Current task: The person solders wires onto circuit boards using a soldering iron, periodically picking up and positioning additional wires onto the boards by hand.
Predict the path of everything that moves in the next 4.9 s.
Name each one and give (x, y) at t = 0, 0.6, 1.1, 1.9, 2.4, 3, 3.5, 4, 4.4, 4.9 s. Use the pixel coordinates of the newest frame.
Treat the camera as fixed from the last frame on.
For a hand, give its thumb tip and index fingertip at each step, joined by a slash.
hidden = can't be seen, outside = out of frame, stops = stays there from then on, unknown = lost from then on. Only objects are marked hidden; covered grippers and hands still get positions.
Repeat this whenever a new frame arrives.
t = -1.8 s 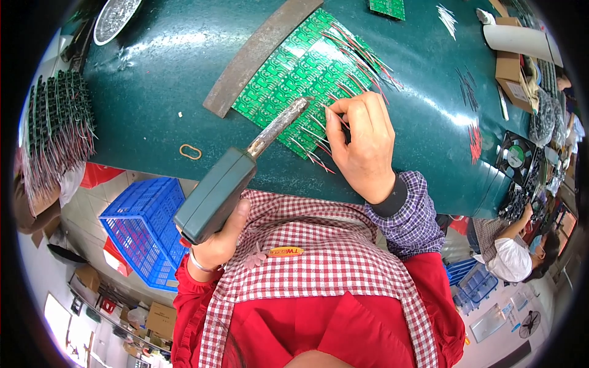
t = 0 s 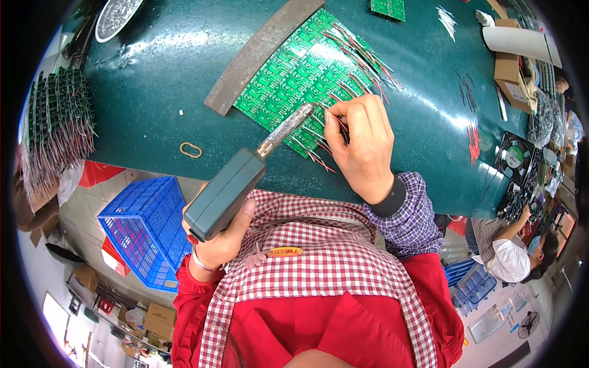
dark green soldering gun: (238, 178) (233, 179) (236, 178) (239, 178) (239, 179) (241, 181) (232, 179) (236, 178) (196, 164) (50, 107)
left hand: (249, 203)/(242, 187) (245, 206)/(239, 189) (248, 202)/(240, 186) (249, 202)/(240, 185) (249, 204)/(239, 186) (249, 204)/(241, 188) (243, 203)/(233, 187) (249, 204)/(240, 188) (213, 191)/(193, 166) (89, 111)/(73, 107)

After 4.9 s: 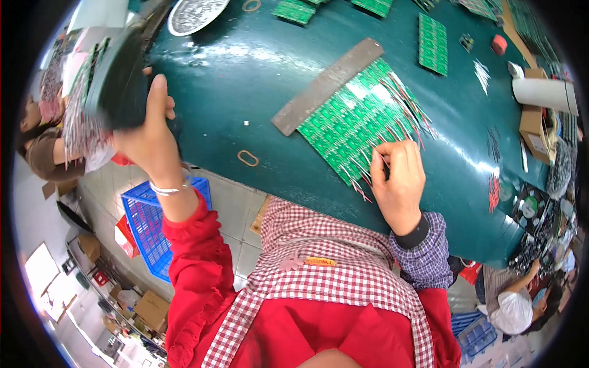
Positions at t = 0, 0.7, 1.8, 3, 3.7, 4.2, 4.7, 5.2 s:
dark green soldering gun: (120, 74) (265, 185) (278, 189) (278, 187) (271, 188) (265, 185) (252, 170) (253, 170)
left hand: (159, 93)/(143, 83) (271, 213)/(261, 183) (284, 215)/(280, 204) (284, 213)/(281, 200) (279, 215)/(273, 192) (280, 210)/(273, 183) (273, 194)/(266, 172) (274, 198)/(264, 171)
right hand: (379, 157)/(384, 155) (371, 150)/(375, 150) (372, 149)/(377, 148) (369, 147)/(375, 147) (373, 146)/(377, 145) (376, 146)/(380, 145) (467, 166)/(470, 168) (488, 181)/(491, 182)

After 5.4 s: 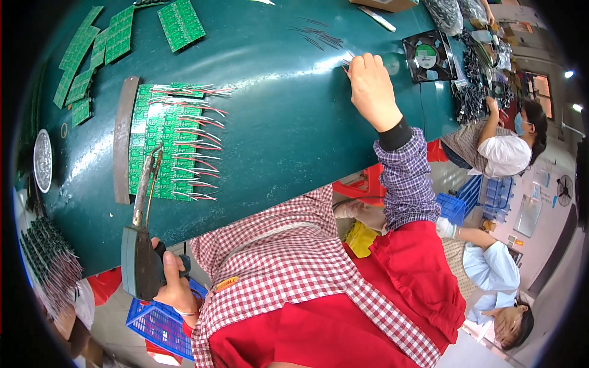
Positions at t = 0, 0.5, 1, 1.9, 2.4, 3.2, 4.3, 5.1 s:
dark green soldering gun: (139, 246) (149, 230) (169, 190) (169, 251) (180, 253) (182, 257) stops
small bunch of red wires: (348, 66) (353, 68) (316, 67) (188, 166) (189, 165) (188, 164) (188, 179) (185, 175)
left hand: (168, 252)/(148, 238) (175, 242)/(156, 232) (205, 219)/(183, 213) (195, 264)/(171, 253) (198, 264)/(188, 259) (200, 267)/(185, 261) (203, 271)/(186, 264) (206, 271)/(196, 266)
right hand: (358, 76)/(358, 71) (355, 72)/(357, 69) (321, 69)/(323, 68) (195, 165)/(195, 162) (196, 164)/(196, 164) (196, 164)/(196, 163) (198, 176)/(195, 175) (191, 173)/(191, 172)

